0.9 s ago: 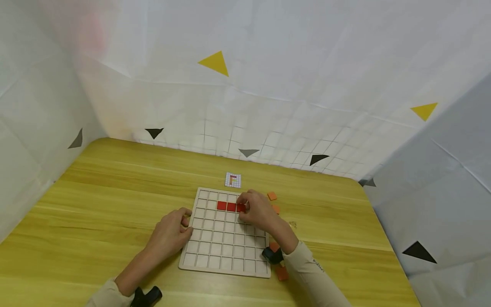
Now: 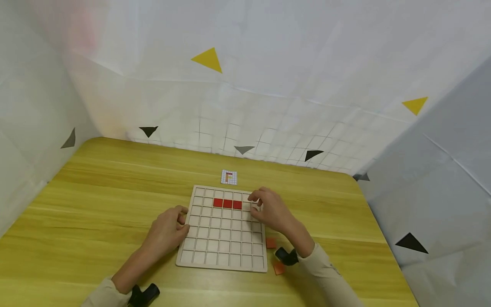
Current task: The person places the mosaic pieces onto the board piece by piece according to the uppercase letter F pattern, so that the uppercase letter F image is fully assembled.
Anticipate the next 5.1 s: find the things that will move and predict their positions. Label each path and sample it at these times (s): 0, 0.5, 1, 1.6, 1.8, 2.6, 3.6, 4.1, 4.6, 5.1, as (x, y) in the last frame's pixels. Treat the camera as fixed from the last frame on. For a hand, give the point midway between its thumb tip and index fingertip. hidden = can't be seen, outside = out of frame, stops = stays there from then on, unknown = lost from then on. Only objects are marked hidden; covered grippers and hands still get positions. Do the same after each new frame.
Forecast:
right hand: (256, 206) (269, 206) (276, 209) (278, 212) (279, 214) (283, 220) (275, 238) (274, 245) (273, 243) (277, 237)

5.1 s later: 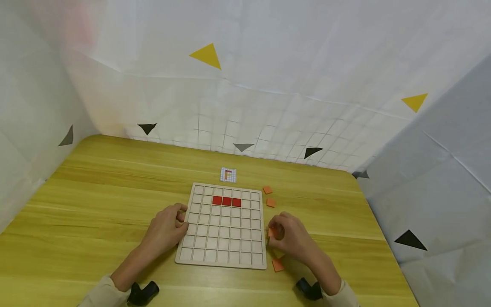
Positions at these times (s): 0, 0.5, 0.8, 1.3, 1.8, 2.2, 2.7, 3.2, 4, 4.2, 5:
orange square tile: (272, 233) (268, 228) (265, 226) (257, 223) (248, 219) (240, 218) (234, 215) (226, 214) (218, 209) stops
right hand: (276, 235) (271, 230) (267, 228) (259, 225) (249, 221) (242, 220) (236, 217) (228, 215) (221, 210) stops

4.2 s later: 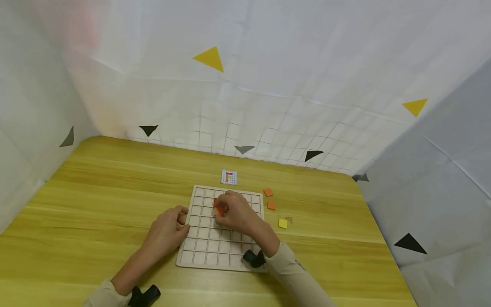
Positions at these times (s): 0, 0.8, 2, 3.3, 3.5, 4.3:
right hand: (221, 212) (220, 213) (228, 214) (255, 220) (258, 222) (273, 232)

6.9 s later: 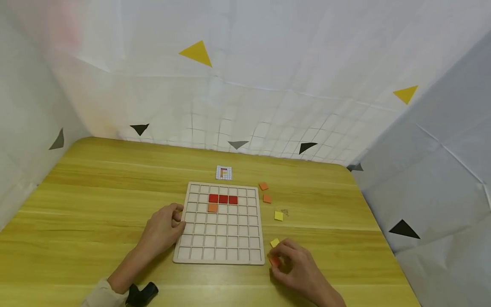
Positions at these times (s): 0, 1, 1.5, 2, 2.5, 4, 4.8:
orange square tile: (275, 261) (275, 263) (275, 261) (270, 256) (265, 250) (241, 233) (229, 227)
right hand: (277, 263) (278, 266) (277, 263) (272, 258) (266, 252) (242, 236) (231, 229)

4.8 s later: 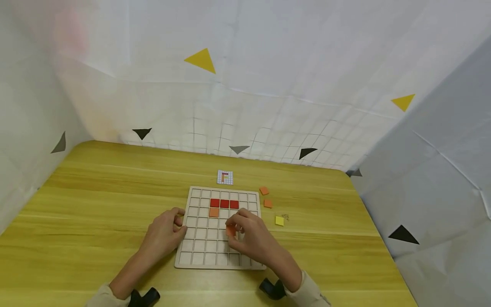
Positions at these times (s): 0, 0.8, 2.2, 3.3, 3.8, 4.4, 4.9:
orange square tile: (231, 231) (220, 227) (214, 222) stops
right hand: (233, 233) (223, 229) (216, 224) (221, 222) (240, 214) (256, 212) (263, 214)

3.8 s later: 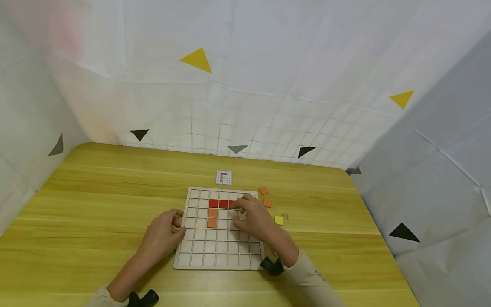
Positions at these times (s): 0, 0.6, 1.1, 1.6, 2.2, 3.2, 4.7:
orange square tile: (267, 203) (267, 203) (267, 203) (267, 203) (267, 204) (267, 205) (254, 215)
right hand: (238, 214) (255, 212) (262, 214) (271, 210) (272, 206) (271, 207) (256, 215)

